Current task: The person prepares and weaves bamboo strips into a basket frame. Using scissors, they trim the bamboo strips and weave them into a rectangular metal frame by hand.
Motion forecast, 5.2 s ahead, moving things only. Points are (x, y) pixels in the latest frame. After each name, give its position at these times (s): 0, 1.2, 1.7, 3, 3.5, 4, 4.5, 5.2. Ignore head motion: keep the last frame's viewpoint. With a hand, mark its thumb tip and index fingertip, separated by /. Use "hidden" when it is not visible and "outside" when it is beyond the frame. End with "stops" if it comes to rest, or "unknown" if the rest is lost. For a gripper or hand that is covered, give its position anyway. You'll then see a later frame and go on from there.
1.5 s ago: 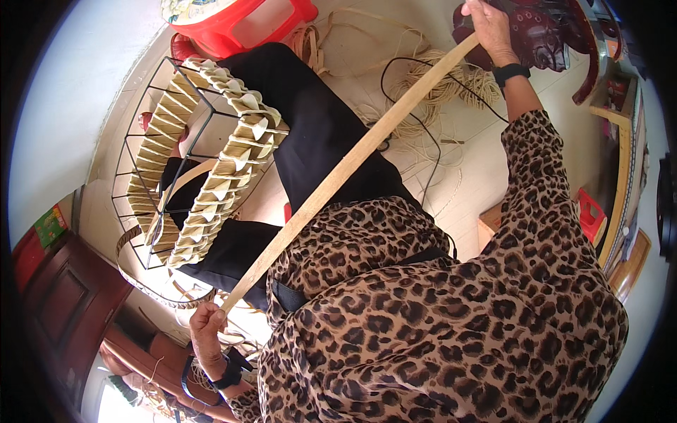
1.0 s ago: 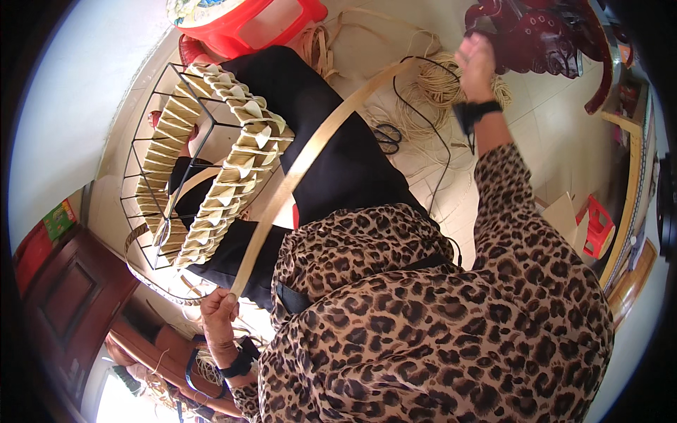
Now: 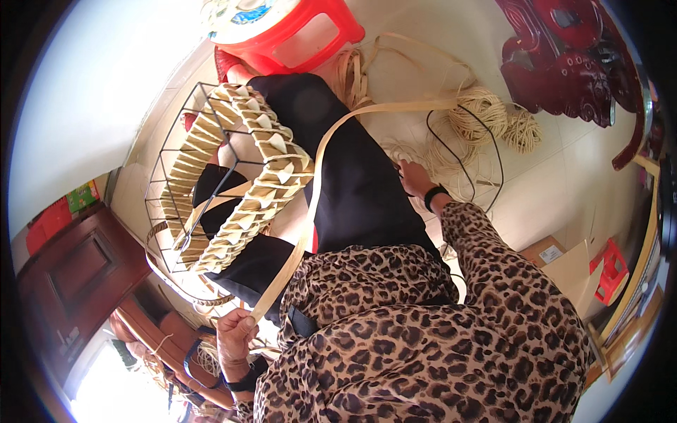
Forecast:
flat bamboo strip: (319, 164) (309, 208) (313, 224) (334, 207) (337, 206) (354, 177) (348, 186) (331, 181)
blue-handled scissors: (398, 167) (289, 325) (314, 168) (462, 55) (467, 59) (477, 57) (468, 68) (463, 66)
left hand: (255, 309)/(259, 309) (262, 287)/(267, 287) (269, 307)/(273, 309) (263, 296)/(266, 298) (273, 295)/(273, 295) (300, 263)/(291, 255) (275, 270)/(275, 270) (274, 274)/(277, 277)
right hand: (406, 167)/(407, 157) (426, 186)/(426, 175) (372, 89)/(383, 83) (452, 28)/(471, 17) (457, 30)/(471, 20) (468, 27)/(480, 19) (465, 35)/(481, 28) (466, 33)/(479, 24)

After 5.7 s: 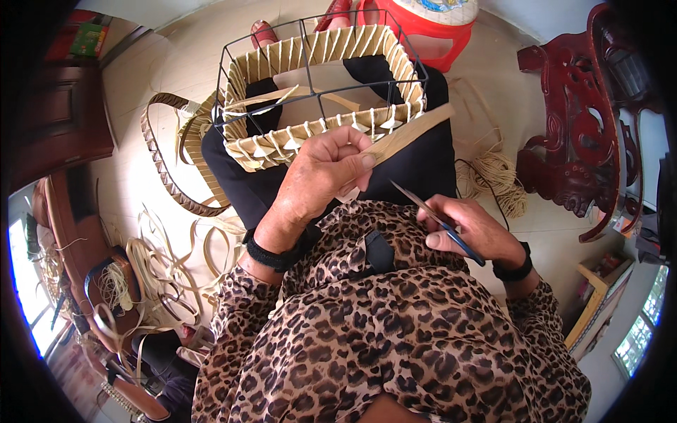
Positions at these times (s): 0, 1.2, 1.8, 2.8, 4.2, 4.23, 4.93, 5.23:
flat bamboo strip: (407, 133) (430, 137) (434, 157) (425, 142) (383, 181) (382, 176) (439, 179) (497, 161)
blue-handled scissors: (439, 222) (421, 192) (420, 208) (422, 217) hidden hidden hidden hidden
left hand: (378, 151)/(380, 144) (405, 158)/(390, 110) (403, 175)/(415, 158) (413, 192)/(411, 185) (231, 227)/(232, 230) (230, 226)/(233, 229) (377, 199)/(383, 201) (466, 185)/(466, 185)
right hand: (433, 233)/(431, 209) (411, 195)/(420, 194) (410, 212)/(416, 211) (412, 229)/(416, 215) (436, 149)/(441, 152) (438, 147)/(442, 151) (492, 100)/(469, 97) (469, 110)/(459, 107)

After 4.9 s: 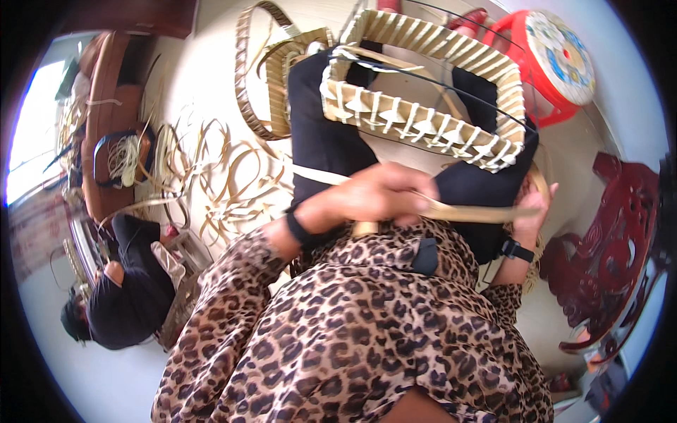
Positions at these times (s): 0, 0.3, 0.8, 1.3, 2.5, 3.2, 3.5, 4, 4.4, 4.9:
flat bamboo strip: (481, 214) (538, 226) (507, 222) (505, 243) (522, 297) (514, 294) (513, 292) (526, 284) (532, 295) (528, 289)
woven basket with handle: (275, 76) (275, 76) (275, 76) (275, 76) (293, 125) (258, 92) stops
long looping bamboo strip: (249, 190) (297, 180) (247, 100) (279, 221) (274, 251) (261, 224) (269, 236) (269, 236) (224, 222) (220, 195)
left hand: (432, 200)/(435, 205) (513, 231)/(510, 232) (139, 79)/(159, 67) (259, 40)/(270, 33) (264, 88)/(264, 78) (322, 24)/(316, 10) (281, 72)/(290, 63) (266, 137)/(261, 136) (288, 187)/(286, 186) (280, 142)/(282, 141)
right hand: (555, 173)/(537, 159) (534, 170)/(527, 163) (553, 176)/(546, 169) (555, 192)/(553, 191) (580, 225)/(573, 221) (577, 224)/(572, 220) (570, 227)/(570, 217) (576, 217)/(573, 212) stops

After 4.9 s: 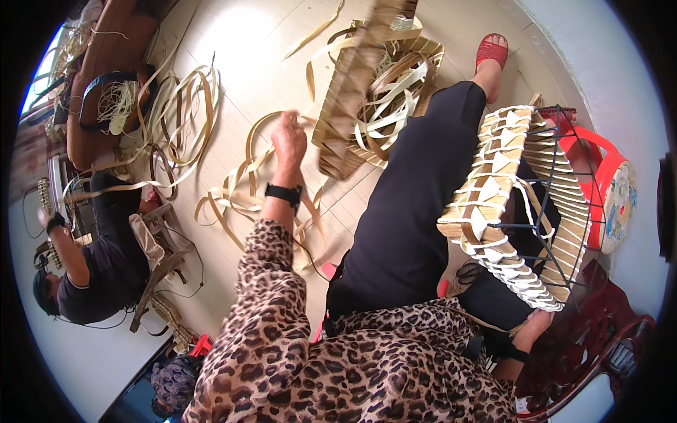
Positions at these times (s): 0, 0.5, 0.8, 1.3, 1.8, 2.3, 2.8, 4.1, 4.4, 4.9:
rectangular wire basket frame with woven rim: (518, 206) (518, 206) (518, 206) (518, 206) (518, 206) (516, 195) (519, 209) (506, 216) (499, 214) (516, 205)
flat bamboo strip: (495, 328) (489, 322) (490, 319) (498, 307) (493, 315) (539, 279) (461, 338) hidden hidden (542, 208)
long looping bamboo strip: (249, 169) (298, 70) (271, 145) stops
left hand: (320, 116)/(320, 114) (462, 36)/(479, 27) (315, 58)/(314, 37) (337, 180)/(330, 165) (417, 132)/(423, 120) (490, 129)/(493, 79) (493, 157)/(489, 94) (464, 143)/(455, 55) (447, 135)/(443, 49) (472, 140)/(472, 57)
right hand: (551, 292)/(550, 287) (548, 290)/(551, 283) (550, 285)/(550, 279) (552, 279)/(547, 277) (542, 283)/(537, 281) (538, 287)/(534, 281) (523, 269)/(514, 256) (515, 189)/(512, 185) (514, 179)/(511, 177) (551, 221)/(548, 219)

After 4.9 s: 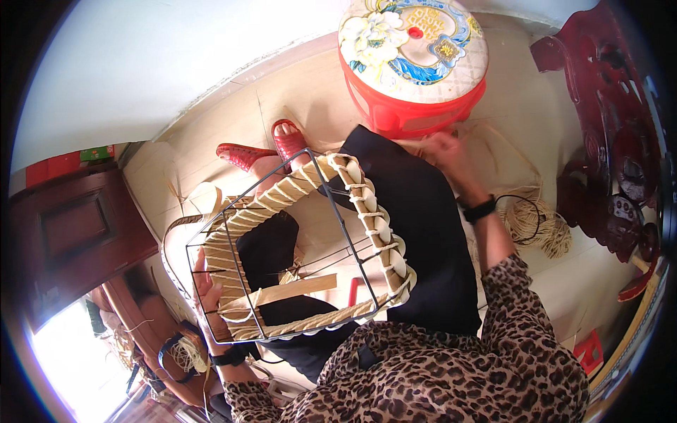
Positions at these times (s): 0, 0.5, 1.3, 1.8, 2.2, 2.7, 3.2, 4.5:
rectangular wire basket frame with woven rim: (298, 249) (297, 238) stops
flat bamboo strip: (413, 145) (539, 99) (394, 319) (349, 245) (334, 237) (312, 261) (332, 267) (325, 293)
left hand: (230, 276)/(210, 237) (215, 258)/(210, 233) (334, 315)/(342, 242) (184, 323)/(193, 298) (193, 304)/(208, 281) (222, 294)/(234, 271) (255, 284)/(267, 262) (245, 287)/(255, 280)
right hand: (434, 136)/(434, 137) (614, 109)/(606, 110) (430, 314)/(432, 302) (479, 197)/(476, 190) (434, 173)/(440, 160) (440, 185)/(436, 186) (476, 173)/(470, 174) (372, 282)/(385, 282)

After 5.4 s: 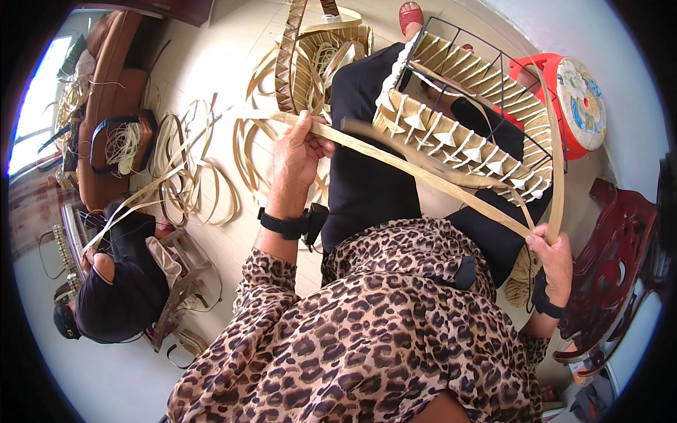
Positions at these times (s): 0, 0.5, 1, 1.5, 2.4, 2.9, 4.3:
flat bamboo strip: (434, 182) (423, 193) (440, 170) (437, 155) (450, 153) (444, 161) (430, 164)
left hand: (310, 102)/(329, 113) (325, 106)/(342, 113) (433, 137)/(455, 136) (447, 139)/(465, 140) (448, 136)/(457, 136) (448, 142)/(461, 140) (420, 139)/(448, 132)
right hand: (534, 230)/(537, 234) (545, 239)/(544, 240) (476, 217)/(481, 211) (474, 215)/(484, 183) (458, 170)/(468, 176) (457, 176)/(461, 188) (458, 179)/(442, 190)

